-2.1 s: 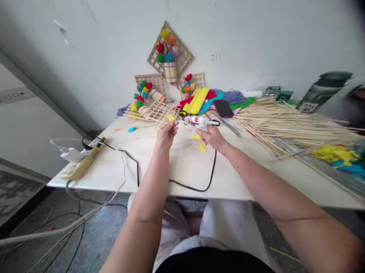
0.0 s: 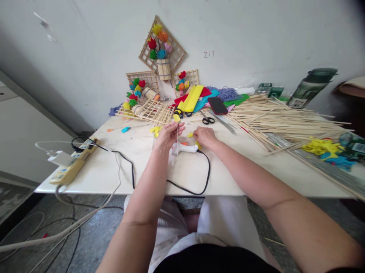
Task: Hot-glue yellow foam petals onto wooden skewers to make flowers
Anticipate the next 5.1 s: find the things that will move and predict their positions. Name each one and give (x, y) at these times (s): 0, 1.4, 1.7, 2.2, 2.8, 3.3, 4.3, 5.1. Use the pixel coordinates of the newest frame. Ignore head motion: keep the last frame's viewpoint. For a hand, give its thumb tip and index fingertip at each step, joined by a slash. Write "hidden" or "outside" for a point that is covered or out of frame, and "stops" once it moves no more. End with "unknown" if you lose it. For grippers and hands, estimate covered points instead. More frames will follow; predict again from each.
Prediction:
wooden skewer with yellow foam flower head: (177, 130) (184, 134) (187, 136) (187, 136) (187, 136) (186, 136) stops
yellow foam petal: (191, 136) (195, 122) (193, 123) (192, 124) (192, 124) (190, 123) stops
left hand: (178, 124)/(179, 123) (187, 128)/(188, 128) (190, 130)/(191, 129) (191, 131)/(193, 130) (191, 131)/(192, 130) (190, 130)/(192, 129) (189, 129)/(189, 129) (188, 129)/(188, 128)
right hand: (195, 135)/(193, 137) (195, 120)/(198, 120) (194, 120)/(196, 120) (193, 121)/(196, 122) (194, 119)/(196, 121) (192, 124)/(195, 127) (195, 124)/(196, 122) (195, 127)/(192, 129)

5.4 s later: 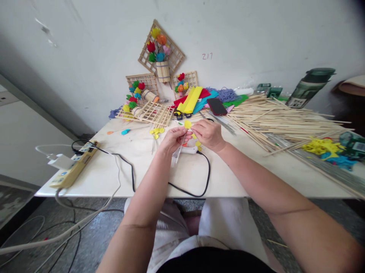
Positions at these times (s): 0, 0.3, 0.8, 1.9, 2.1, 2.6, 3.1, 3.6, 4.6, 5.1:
wooden skewer with yellow foam flower head: (183, 137) (183, 137) (184, 137) (186, 137) (187, 137) (187, 134) (184, 129) (191, 130) (187, 136) (186, 136)
left hand: (187, 131)/(188, 130) (187, 131)/(189, 130) (188, 131)/(189, 130) (190, 132)/(191, 131) (191, 131)/(192, 132) (193, 129)/(193, 131) (189, 124)/(189, 126) (195, 123)/(195, 126) (192, 127)/(191, 130) (192, 127)/(192, 130)
right hand: (194, 128)/(191, 131) (194, 129)/(191, 132) (193, 128)/(191, 131) (189, 125)/(191, 128) (188, 124)/(194, 127) (187, 123)/(195, 127) (184, 118)/(190, 121) (191, 119)/(196, 121) (188, 120)/(191, 122) (185, 121)/(188, 125)

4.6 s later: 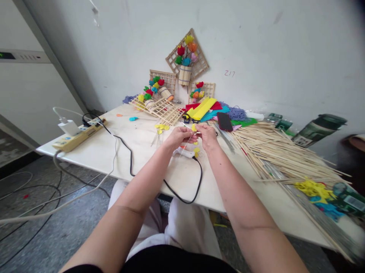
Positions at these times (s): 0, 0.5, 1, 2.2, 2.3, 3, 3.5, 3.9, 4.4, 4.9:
wooden skewer with yellow foam flower head: (189, 139) (188, 139) (188, 140) (180, 129) (180, 129) (181, 130) (182, 131) (182, 133) (183, 129) (188, 125)
yellow foam petal: (194, 128) (193, 128) (193, 129) (176, 118) (175, 119) (175, 121) (177, 122) (177, 126) (179, 121) (187, 114)
left hand: (196, 133)/(194, 135) (196, 132)/(195, 135) (195, 133)/(194, 135) (178, 119)/(178, 121) (178, 119)/(178, 122) (179, 121)/(177, 123) (177, 118)/(176, 122) (178, 120)/(175, 125) (171, 115)/(176, 121) (179, 120)/(178, 124)
right hand: (194, 125)/(196, 127) (191, 125)/(193, 129) (192, 124)/(195, 129) (181, 134)/(183, 135) (181, 135)/(183, 136) (184, 137)/(185, 138) (185, 136)/(185, 138) (184, 138)/(185, 140) (186, 135)/(187, 136) (189, 129)/(190, 131)

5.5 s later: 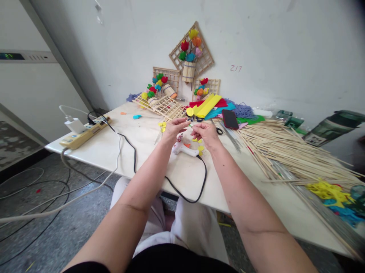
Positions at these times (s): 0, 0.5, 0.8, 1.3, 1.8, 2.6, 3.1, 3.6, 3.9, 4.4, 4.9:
wooden skewer with yellow foam flower head: (192, 124) (191, 124) (191, 124) (190, 125) (185, 129) (187, 133) (190, 135) stops
yellow foam petal: (190, 111) (189, 112) (189, 112) (187, 114) (180, 119) (186, 124) (190, 127) stops
left hand: (189, 122)/(187, 120) (182, 116)/(183, 125) (185, 119)/(185, 124) (187, 118)/(186, 119) (187, 120)/(183, 117) (192, 125)/(194, 119) (197, 132)/(198, 128) (198, 132)/(198, 129) (196, 131)/(197, 128) (196, 131)/(197, 128) (197, 132)/(197, 131)
right hand: (192, 127)/(193, 129) (191, 128)/(192, 130) (191, 128)/(192, 130) (190, 129)/(191, 132) (187, 135)/(187, 137) (199, 121)/(197, 123) (196, 124)/(196, 124) (198, 123)/(198, 126) (198, 118)/(198, 122) (196, 122)/(196, 126) (196, 124)/(196, 127)

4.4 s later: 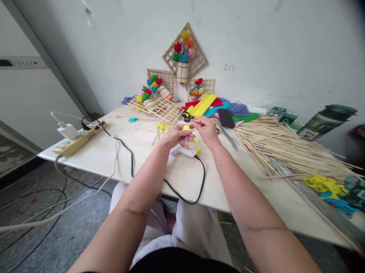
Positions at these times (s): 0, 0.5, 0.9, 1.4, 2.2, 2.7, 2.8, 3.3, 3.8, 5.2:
wooden skewer with yellow foam flower head: (186, 136) (187, 137) (187, 137) (188, 138) (186, 136) (187, 138) (187, 138) (189, 137) (188, 137) (179, 132)
yellow foam petal: (186, 128) (187, 129) (187, 128) (188, 129) (186, 128) (187, 129) (188, 129) (189, 129) (189, 129) (179, 123)
left hand: (192, 132)/(194, 128) (194, 132)/(194, 132) (194, 132)/(194, 130) (194, 133)/(196, 129) (192, 132)/(195, 123) (194, 133)/(196, 125) (194, 133)/(196, 126) (196, 133)/(198, 127) (196, 133)/(197, 125) (187, 123)/(187, 122)
right hand: (192, 123)/(193, 126) (192, 125)/(193, 128) (194, 125)/(193, 127) (193, 126)/(194, 128) (205, 118)/(204, 125) (197, 121)/(194, 124) (195, 122)/(193, 125) (195, 124)/(194, 127) (198, 122)/(195, 125) (194, 126)/(194, 130)

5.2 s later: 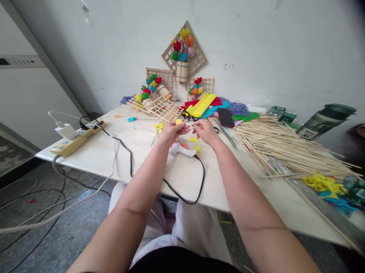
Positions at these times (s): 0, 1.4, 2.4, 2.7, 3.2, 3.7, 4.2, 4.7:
wooden skewer with yellow foam flower head: (179, 131) (171, 126) (172, 124) (172, 122) (178, 120) (185, 117) (168, 116) hidden
yellow foam petal: (179, 122) (170, 118) (173, 122) (172, 118) (178, 112) (183, 106) (169, 107) hidden
left hand: (186, 122)/(186, 121) (177, 117)/(176, 122) (173, 114)/(172, 121) (176, 114)/(176, 121) (167, 114)/(173, 118) (186, 120)/(185, 125) (174, 122)/(172, 125) unknown
right hand: (194, 125)/(193, 130) (186, 139)/(189, 142) (188, 140)/(192, 142) (188, 138)/(192, 141) (193, 131)/(196, 134) (184, 130)/(189, 134) (187, 129)/(189, 134) (197, 135)/(198, 136)

